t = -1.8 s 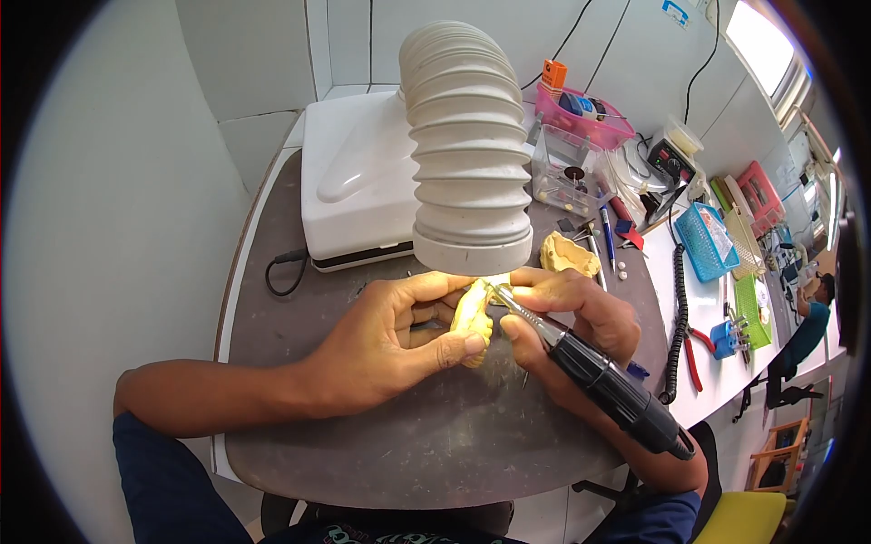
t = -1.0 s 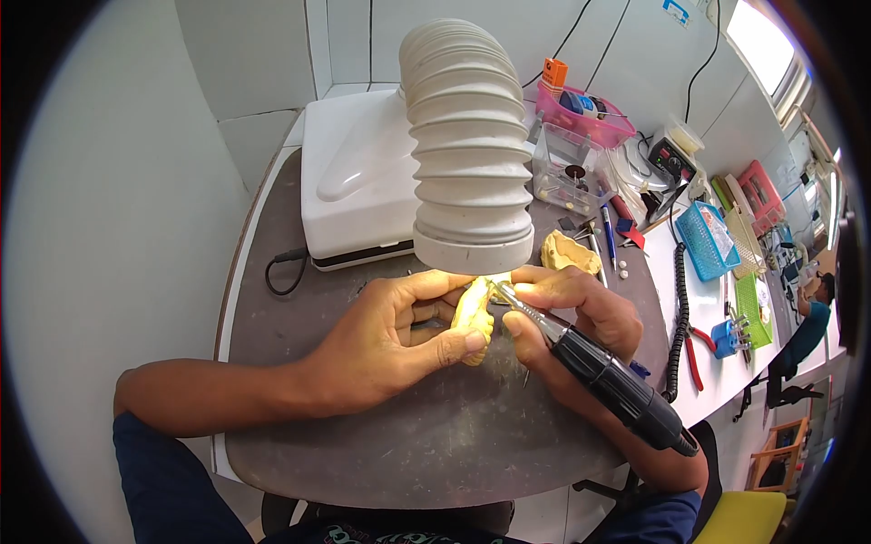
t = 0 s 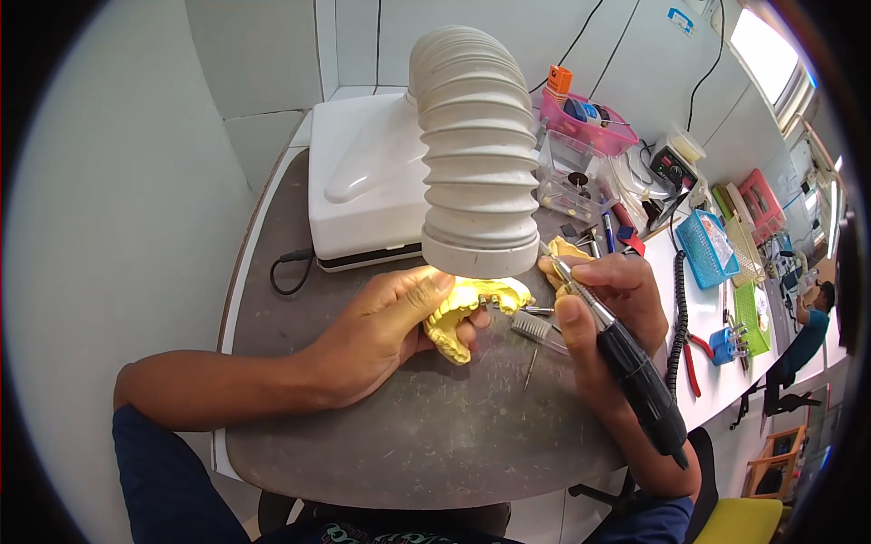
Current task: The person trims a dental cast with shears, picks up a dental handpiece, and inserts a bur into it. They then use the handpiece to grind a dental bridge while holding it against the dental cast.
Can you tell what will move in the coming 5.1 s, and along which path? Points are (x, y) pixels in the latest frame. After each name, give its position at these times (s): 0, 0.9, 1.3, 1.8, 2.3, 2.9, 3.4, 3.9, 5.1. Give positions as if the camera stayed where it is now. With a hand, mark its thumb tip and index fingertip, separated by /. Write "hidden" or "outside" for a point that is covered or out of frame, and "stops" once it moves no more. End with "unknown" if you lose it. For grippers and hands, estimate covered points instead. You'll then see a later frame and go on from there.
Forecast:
yellow dental cast with bridge: (464, 302) (474, 315) (470, 315) (470, 316) (471, 310) (463, 301) (461, 320) (452, 300) (451, 308)
black and silver dental handpiece: (623, 359) (593, 385) (590, 391) (588, 390) (579, 400) (606, 377) (591, 392) (596, 387) (595, 376)
left hand: (449, 275)/(484, 280) (491, 347)/(501, 288) (493, 340)/(503, 296) (488, 338)/(498, 292) (484, 332)/(499, 291) (482, 306)/(485, 291) (497, 342)/(497, 298) (491, 320)/(482, 295) (488, 336)/(492, 308)
right hand: (556, 300)/(582, 265) (510, 329)/(532, 306) (512, 333)/(533, 313) (515, 330)/(533, 309) (503, 330)/(521, 312) (528, 324)/(558, 299) (504, 338)/(541, 314) (514, 338)/(552, 306) (513, 330)/(549, 304)

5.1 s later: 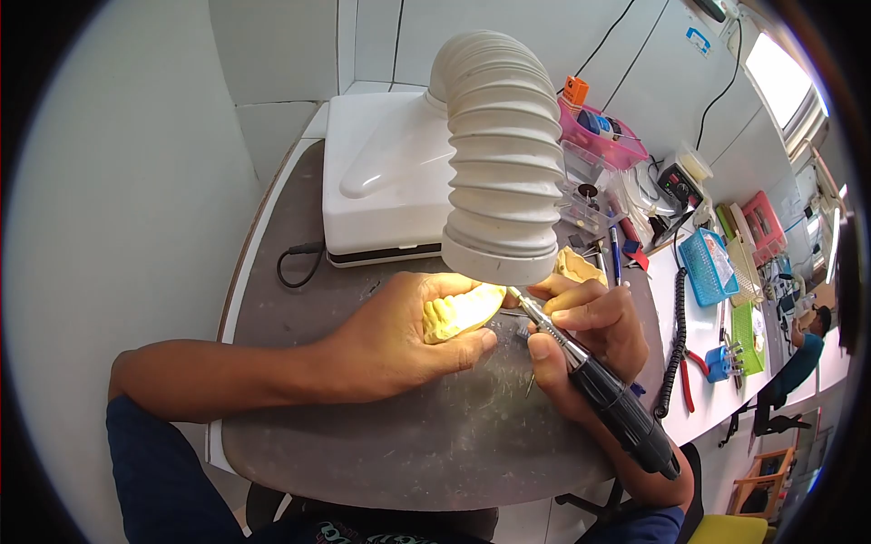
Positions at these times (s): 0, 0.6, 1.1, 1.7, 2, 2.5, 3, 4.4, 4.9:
black and silver dental handpiece: (600, 386) (597, 390) (600, 391) (600, 390) (597, 394) (583, 405) (584, 396) (591, 398) (578, 404)
left hand: (499, 342)/(501, 314) (501, 336)/(501, 321) (500, 341)/(507, 310) (499, 343)/(511, 303) (495, 349)/(505, 311) (493, 340)/(502, 310) (496, 333)/(503, 308) (495, 333)/(493, 303) (499, 329)/(506, 296)
right hand: (522, 337)/(559, 313) (510, 344)/(547, 317) (513, 344)/(547, 319) (515, 347)/(548, 322) (511, 354)/(548, 327) (508, 352)/(544, 330) (506, 349)/(541, 326) (510, 354)/(542, 326) (499, 360)/(533, 340)

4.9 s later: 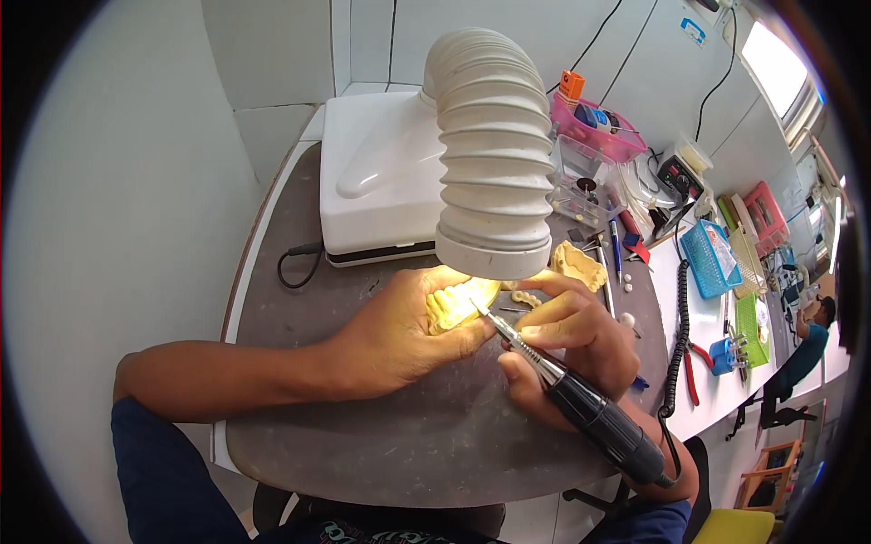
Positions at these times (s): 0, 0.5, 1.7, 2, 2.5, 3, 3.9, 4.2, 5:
black and silver dental handpiece: (577, 398) (587, 386) (587, 388) (589, 387) (597, 383) (601, 382) (603, 381) stops
left hand: (497, 324)/(504, 292) (494, 321)/(500, 294) (511, 332)/(505, 304) (511, 332)/(501, 307) (512, 335)/(506, 300) (515, 341)/(507, 310) (515, 340)/(504, 308) (516, 340)/(505, 307) (511, 338)/(497, 309)
right hand: (497, 355)/(530, 334) (503, 344)/(535, 323) (511, 345)/(540, 322) (508, 346)/(541, 324) (509, 338)/(541, 319) (513, 339)/(544, 315) (515, 338)/(549, 310) stops

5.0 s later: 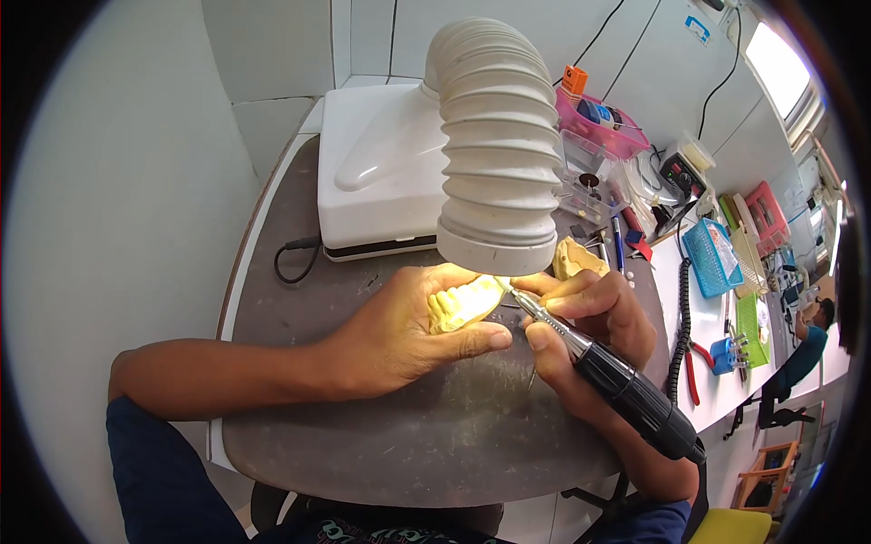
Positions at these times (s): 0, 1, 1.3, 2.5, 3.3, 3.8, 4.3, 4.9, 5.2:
yellow dental cast with bridge: (465, 303) (465, 302) (463, 298) (467, 298) (472, 297) stops
black and silver dental handpiece: (608, 375) (586, 385) (587, 383) (588, 386) (617, 371) (602, 379) (597, 385) (589, 385) (599, 386)
left hand: (514, 336)/(499, 306) (496, 323)/(494, 280) (494, 323)/(494, 273) (500, 324)/(494, 267) (488, 317)/(498, 265) (515, 338)/(491, 249) (508, 320)/(491, 253) stops
right hand: (522, 332)/(556, 304) (503, 352)/(536, 324) (504, 352)/(542, 318) (507, 342)/(540, 318) (535, 323)/(571, 290) (521, 320)/(555, 292) (517, 325)/(548, 304) (514, 328)/(540, 304) (517, 325)/(550, 305)

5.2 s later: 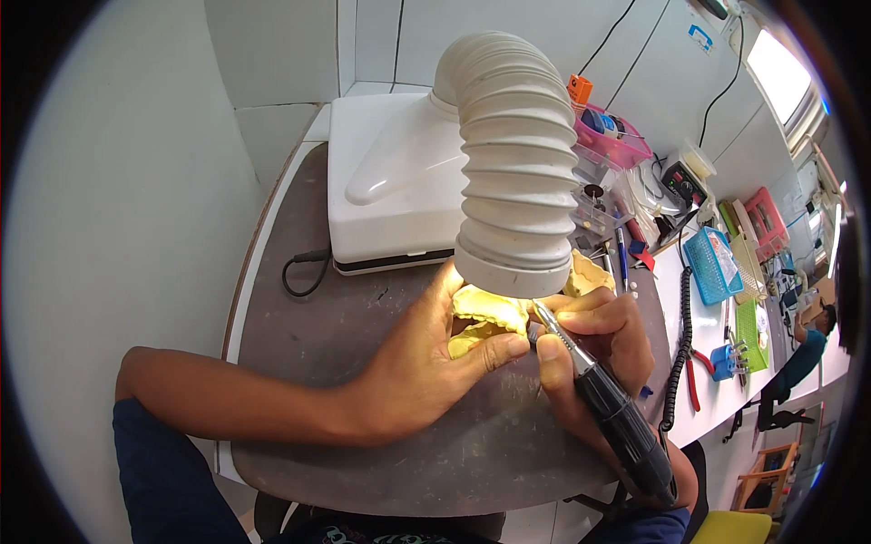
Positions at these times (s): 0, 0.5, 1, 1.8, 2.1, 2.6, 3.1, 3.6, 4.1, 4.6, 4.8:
left hand: (524, 332)/(505, 266) (514, 335)/(502, 264) (506, 325)/(504, 297) (512, 336)/(519, 320) (508, 340)/(519, 318) (509, 341)/(520, 319) (512, 338)/(522, 314) (513, 338)/(526, 313) (514, 339)/(526, 312) (515, 341)/(523, 312) (511, 331)/(527, 320)
right hand: (529, 340)/(561, 321) (520, 347)/(554, 323) (532, 340)/(565, 315) (529, 360)/(566, 333) (531, 358)/(563, 329) (532, 358)/(562, 330) (520, 358)/(555, 331) (521, 356)/(555, 332) (523, 357)/(555, 332) (532, 351)/(565, 330) (544, 342)/(577, 319)

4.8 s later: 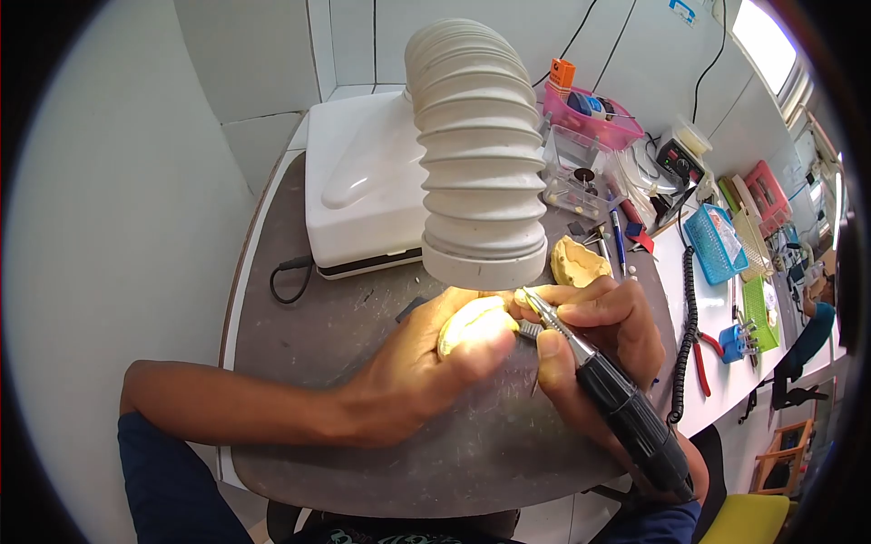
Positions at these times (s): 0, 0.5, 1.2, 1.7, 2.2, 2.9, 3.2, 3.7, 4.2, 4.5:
yellow dental cast with bridge: (475, 322) (493, 314) (491, 316) stops
black and silver dental handpiece: (611, 393) (604, 396) (599, 399) (626, 384) (603, 393) stops
left hand: (493, 325)/(514, 313) (471, 314)/(504, 272) (472, 331)/(504, 284) (450, 270)/(505, 276) (443, 250)/(511, 299) (445, 250)/(513, 298) (444, 256)/(512, 299) (446, 261)/(507, 299) stops
right hand: (530, 335)/(564, 309) (523, 341)/(565, 313) (526, 356)/(555, 325) (542, 337)/(580, 303) (521, 350)/(558, 321) (530, 343)/(558, 317) (514, 344)/(551, 317) stops

